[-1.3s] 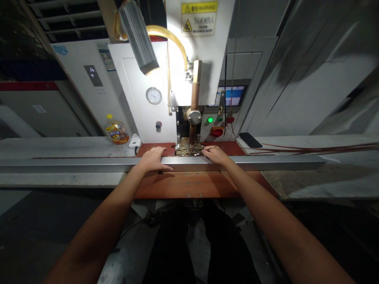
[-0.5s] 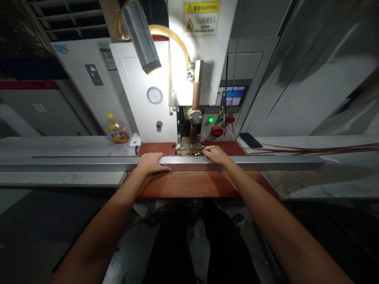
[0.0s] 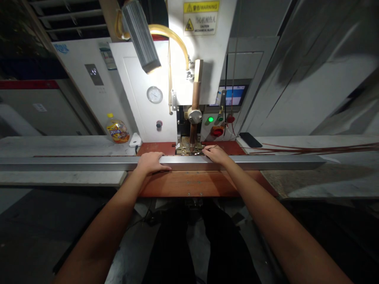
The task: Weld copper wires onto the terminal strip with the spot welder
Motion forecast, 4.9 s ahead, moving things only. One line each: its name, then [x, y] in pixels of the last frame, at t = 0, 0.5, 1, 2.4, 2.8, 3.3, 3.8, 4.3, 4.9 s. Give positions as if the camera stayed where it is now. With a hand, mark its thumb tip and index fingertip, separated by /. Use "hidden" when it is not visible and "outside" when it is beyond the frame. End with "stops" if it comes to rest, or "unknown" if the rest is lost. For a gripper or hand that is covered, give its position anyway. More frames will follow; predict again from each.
right hand: [203, 150]/[203, 156] [203, 150]/[203, 156] [203, 150]/[203, 156] [203, 151]/[204, 157] [204, 152]/[205, 158] [205, 152]/[207, 159] [206, 153]/[208, 159] stops

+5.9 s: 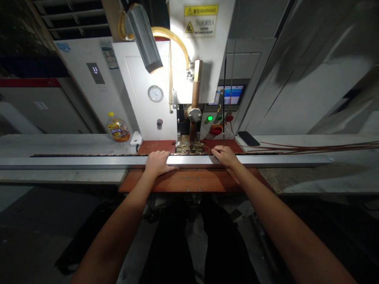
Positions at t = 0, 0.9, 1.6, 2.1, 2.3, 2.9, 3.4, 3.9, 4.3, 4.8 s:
thin copper wire: [215, 149] [216, 149] [216, 149] [216, 148] [216, 148] [216, 147] [216, 147] [209, 145] stops
right hand: [212, 150]/[214, 157] [212, 150]/[214, 157] [213, 149]/[215, 156] [212, 148]/[215, 155] [212, 148]/[215, 155] [212, 147]/[215, 154] [212, 146]/[216, 153] [205, 146]/[210, 153] stops

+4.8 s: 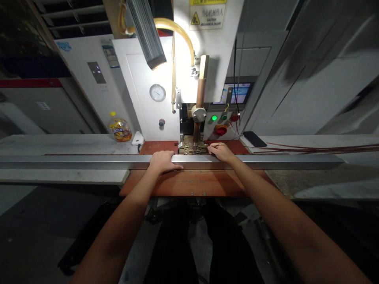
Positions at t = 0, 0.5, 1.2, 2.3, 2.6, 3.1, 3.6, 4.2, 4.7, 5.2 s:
left hand: [183, 168]/[173, 159] [183, 168]/[173, 159] [184, 170]/[175, 157] [173, 169]/[165, 157] stops

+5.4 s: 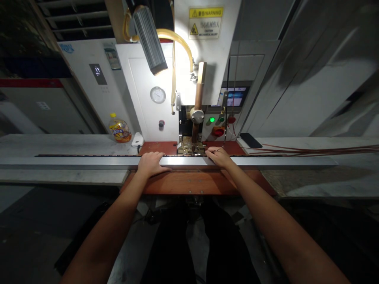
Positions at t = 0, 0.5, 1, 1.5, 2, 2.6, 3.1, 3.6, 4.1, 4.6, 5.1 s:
left hand: [172, 169]/[164, 158] [172, 169]/[165, 157] [173, 169]/[165, 158] [174, 169]/[166, 157] [176, 169]/[167, 158] [177, 169]/[168, 158] [178, 169]/[169, 158] [179, 169]/[170, 158] stops
right hand: [206, 151]/[208, 158] [207, 151]/[209, 158] [207, 151]/[210, 158] [209, 151]/[211, 158] [210, 151]/[212, 158] [212, 151]/[214, 158] [213, 151]/[216, 158] stops

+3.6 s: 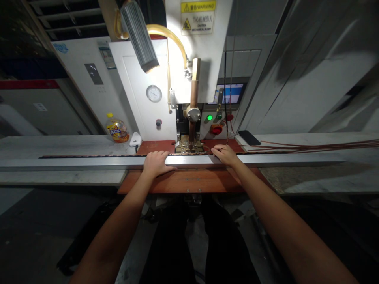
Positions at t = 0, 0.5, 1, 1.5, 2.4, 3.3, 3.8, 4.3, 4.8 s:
thin copper wire: [216, 148] [216, 148] [216, 148] [215, 148] [216, 146] [207, 145] stops
left hand: [177, 168]/[168, 157] [178, 168]/[169, 157] [178, 168]/[170, 156] [178, 168]/[170, 157] [178, 167]/[170, 157] [179, 167]/[169, 157] [178, 168]/[171, 155] [175, 168]/[170, 147] [171, 167]/[167, 148]
right hand: [212, 149]/[216, 156] [212, 149]/[216, 156] [212, 148]/[215, 155] [212, 147]/[215, 154] [212, 146]/[217, 153] [203, 147]/[207, 153] [202, 148]/[204, 154] stops

